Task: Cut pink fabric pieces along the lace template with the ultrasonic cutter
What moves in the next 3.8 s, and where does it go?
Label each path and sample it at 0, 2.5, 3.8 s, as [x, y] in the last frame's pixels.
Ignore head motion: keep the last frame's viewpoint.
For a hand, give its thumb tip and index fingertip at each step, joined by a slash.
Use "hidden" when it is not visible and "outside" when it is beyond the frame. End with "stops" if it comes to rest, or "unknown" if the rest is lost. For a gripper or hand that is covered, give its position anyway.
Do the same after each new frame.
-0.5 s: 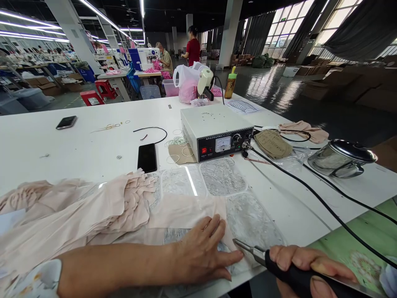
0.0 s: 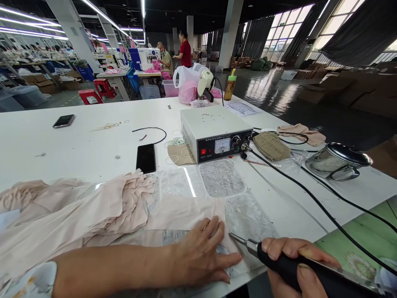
single pale pink fabric piece: [185, 214] [142, 286] [84, 264]
left hand: [233, 287]/[240, 252] [131, 272]/[137, 269] [46, 261]/[60, 256]
right hand: [299, 258]/[301, 261] [177, 271]/[182, 251] [97, 224]/[124, 221]

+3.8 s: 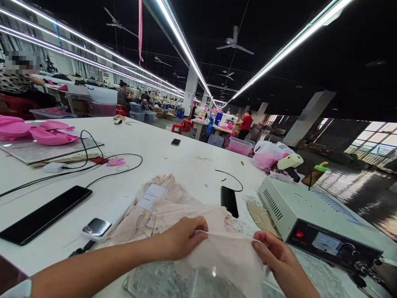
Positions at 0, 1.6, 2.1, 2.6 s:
single pale pink fabric piece: [226, 258] [208, 236] hidden hidden
bundle of pale pink fabric pieces: [186, 210] [186, 210] [218, 232] [217, 237]
left hand: [203, 234]/[203, 237] [217, 231]/[212, 219] [221, 239]/[220, 228] [224, 230]/[228, 230]

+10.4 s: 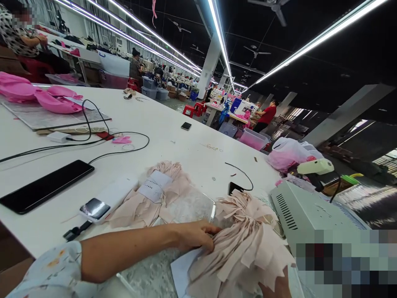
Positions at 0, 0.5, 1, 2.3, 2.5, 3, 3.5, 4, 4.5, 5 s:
bundle of pale pink fabric pieces: [242, 248] [286, 283] outside outside outside outside outside outside outside outside
white paper label: [184, 272] [205, 260] [221, 251] [229, 270] [224, 269] [234, 273] [234, 282] [233, 282] [253, 289] outside
left hand: [215, 259]/[230, 251] outside/[259, 260] outside/[269, 291] outside outside [268, 290]/[278, 273] [285, 297]/outside [293, 292]/outside [285, 283]/[282, 289] outside

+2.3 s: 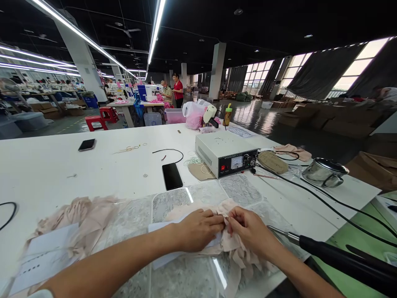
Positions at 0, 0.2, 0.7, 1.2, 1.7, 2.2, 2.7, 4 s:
bundle of pale pink fabric pieces: [226, 240] [228, 242] [220, 243] [227, 244] [229, 247] [221, 243] [226, 247] [208, 246]
white paper label: [180, 244] [177, 247] [185, 241] [186, 247] [184, 250] [201, 236] [201, 245] [210, 229]
left hand: [215, 237]/[222, 234] [212, 239]/[218, 236] [206, 226]/[208, 207] [215, 219]/[222, 214] [215, 211]/[216, 218] [211, 211]/[212, 215] [217, 228]/[212, 221] [206, 225]/[205, 218]
right hand: [228, 218]/[231, 226] [223, 221]/[223, 225] [226, 226]/[217, 216] [224, 221]/[218, 224] [211, 227]/[217, 235] [223, 216]/[225, 220] [224, 209]/[226, 218] [230, 214]/[237, 229]

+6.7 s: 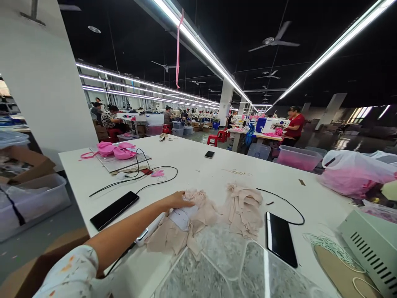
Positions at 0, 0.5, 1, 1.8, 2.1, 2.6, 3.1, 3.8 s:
bundle of pale pink fabric pieces: [181, 222] [187, 224] outside [275, 268] [276, 254] [274, 285] outside outside
white paper label: [182, 216] [187, 210] outside [275, 245] [272, 228] [278, 266] outside outside
left hand: [189, 204]/[187, 202] [198, 196]/[199, 197] [291, 279]/[292, 282] unknown

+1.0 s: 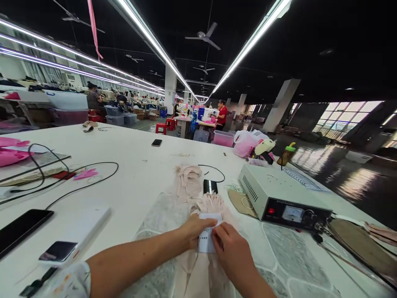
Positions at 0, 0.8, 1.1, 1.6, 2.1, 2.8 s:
bundle of pale pink fabric pieces: [203, 244] [205, 215] [206, 206] [204, 225] [235, 226] [247, 239]
white paper label: [208, 233] [203, 200] [201, 189] [204, 212] [229, 214] [249, 219]
right hand: [216, 232]/[210, 234] [227, 292]/[219, 297] [263, 274]/[267, 287] [242, 211]/[240, 212] [261, 236]/[253, 227] [269, 261]/[268, 237]

